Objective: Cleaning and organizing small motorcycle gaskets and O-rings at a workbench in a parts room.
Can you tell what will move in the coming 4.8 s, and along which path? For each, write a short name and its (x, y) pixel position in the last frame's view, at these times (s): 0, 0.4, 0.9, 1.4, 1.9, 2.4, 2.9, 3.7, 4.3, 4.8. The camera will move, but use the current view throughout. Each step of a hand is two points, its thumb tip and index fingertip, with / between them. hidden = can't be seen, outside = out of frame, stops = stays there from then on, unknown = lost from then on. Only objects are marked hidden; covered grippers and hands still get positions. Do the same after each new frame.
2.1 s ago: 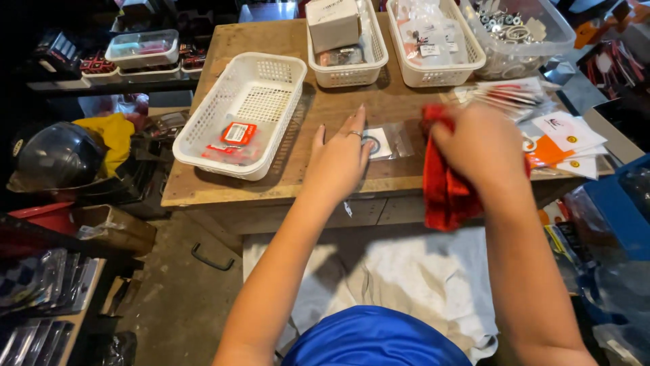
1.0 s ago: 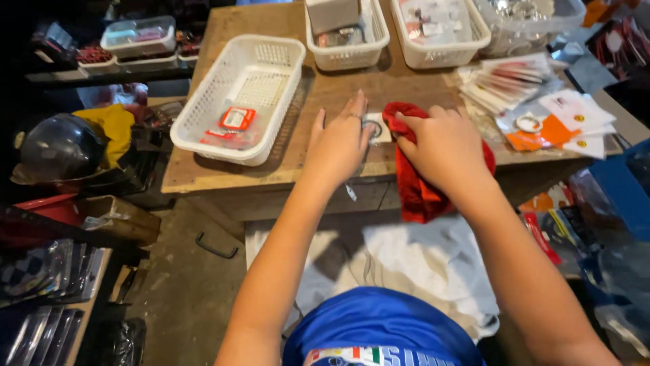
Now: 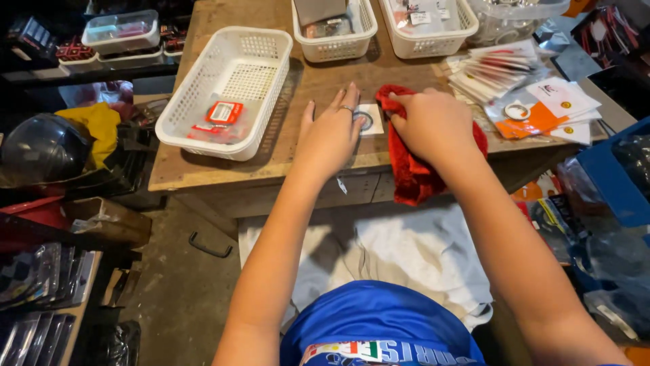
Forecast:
red cleaning cloth: (416, 153) (438, 176) (460, 180) (422, 155) (420, 150) (442, 166) (422, 184) (404, 154) (417, 165) (410, 176)
right hand: (395, 118)/(395, 104) (411, 137)/(410, 123) (434, 162)/(418, 137) (399, 135)/(399, 117) (399, 111)/(398, 98) (425, 121)/(421, 102) (394, 157)/(388, 137) (390, 133)/(386, 117) (378, 150)/(386, 137) (379, 151)/(385, 131)

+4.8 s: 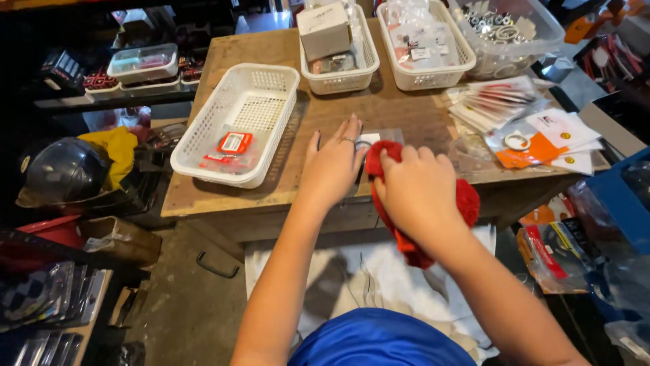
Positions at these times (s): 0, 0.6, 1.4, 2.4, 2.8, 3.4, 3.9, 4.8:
red cleaning cloth: (411, 201) (411, 178) (407, 201) (407, 193) (414, 201) (416, 189) (416, 185) (416, 174)
left hand: (364, 152)/(355, 119) (362, 153)/(355, 118) (361, 153)/(355, 120) (354, 155)/(351, 116) (350, 153)/(355, 120) (359, 153)/(355, 121) stops
right hand: (380, 177)/(386, 157) (377, 161)/(387, 147) (373, 179)/(383, 164) (370, 165)/(383, 152) (383, 189)/(385, 166) (389, 174)/(388, 157) (390, 163)/(383, 145) (386, 147)/(392, 138)

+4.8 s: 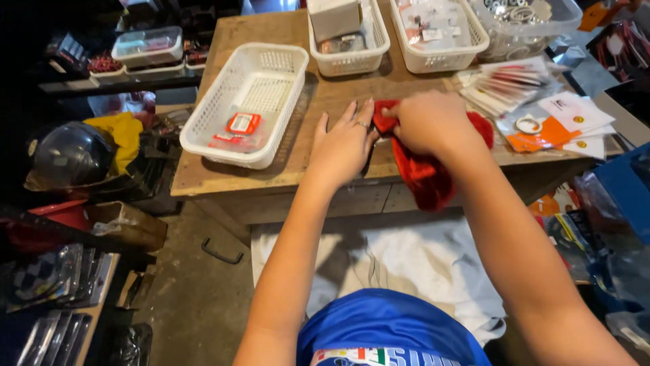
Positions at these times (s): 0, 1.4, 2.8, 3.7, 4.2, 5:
red cleaning cloth: (427, 161) (426, 184) (416, 169) (415, 167) (435, 180) (434, 189)
right hand: (398, 132)/(404, 124) (398, 151)/(397, 140) (398, 139)/(396, 120) (397, 133)/(395, 118) (407, 164)/(405, 141) (412, 172)/(405, 150)

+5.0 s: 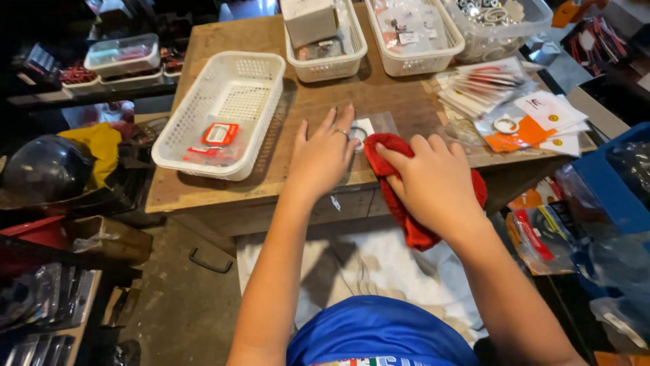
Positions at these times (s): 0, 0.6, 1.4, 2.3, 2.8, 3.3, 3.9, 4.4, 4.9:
red cleaning cloth: (414, 191) (413, 177) (409, 190) (425, 179) (439, 202) (397, 167) (402, 166) (410, 164) (410, 160)
right hand: (392, 175)/(383, 154) (385, 166)/(381, 146) (385, 178)/(381, 152) (412, 141)/(406, 121) (417, 183)/(411, 160) (370, 142)/(369, 125) (387, 142)/(377, 129) (395, 137)/(379, 127) (388, 131)/(377, 121)

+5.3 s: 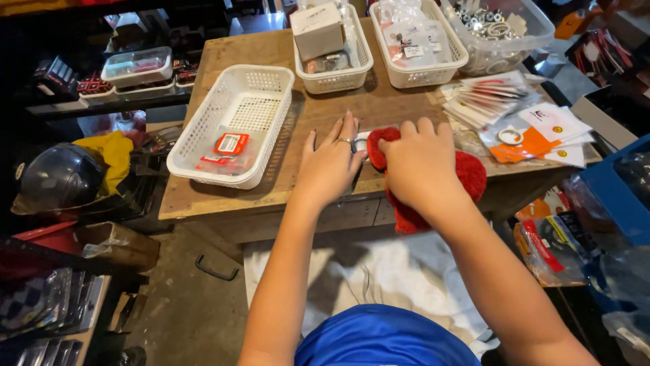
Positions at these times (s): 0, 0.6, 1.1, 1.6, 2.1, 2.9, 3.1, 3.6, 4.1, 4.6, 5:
red cleaning cloth: (418, 180) (412, 176) (405, 173) (416, 178) (421, 191) (424, 180) stops
left hand: (363, 155)/(349, 117) (364, 154)/(350, 116) (361, 153)/(346, 112) (364, 153)/(350, 115) (364, 155)/(353, 118) (364, 152)/(350, 116) (364, 153)/(351, 117) (363, 155)/(351, 120) (362, 155)/(352, 120) (362, 155)/(375, 140) (368, 151)/(373, 141)
right hand: (396, 167)/(389, 149) (396, 160)/(387, 144) (375, 149)/(367, 132) (404, 138)/(390, 123) (405, 175)/(392, 150) (413, 162)/(401, 140) (415, 164)/(401, 143) (415, 164)/(402, 144) (416, 163)/(403, 145) (404, 169)/(402, 146) (408, 169)/(403, 149)

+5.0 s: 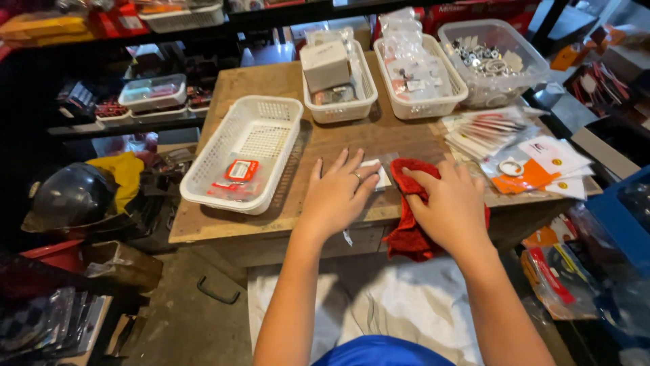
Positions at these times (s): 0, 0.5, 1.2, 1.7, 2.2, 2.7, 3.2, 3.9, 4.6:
red cleaning cloth: (425, 210) (410, 212) (405, 203) (411, 192) (392, 185) (369, 177) (411, 174) (420, 186) (403, 193)
clear packet with black O-ring: (378, 174) hidden hidden hidden hidden hidden (368, 152) (364, 148) (365, 145)
left hand: (373, 179)/(378, 169) (366, 189)/(368, 175) (363, 178)/(352, 135) (379, 169)/(379, 156) (376, 170)/(372, 164) (357, 177)/(360, 162) (380, 184)/(379, 150) (375, 171)/(369, 153) (373, 166)/(373, 141)
right hand: (412, 196)/(407, 176) (388, 191)/(380, 171) (387, 188)/(378, 167) (402, 203)/(402, 182) unknown

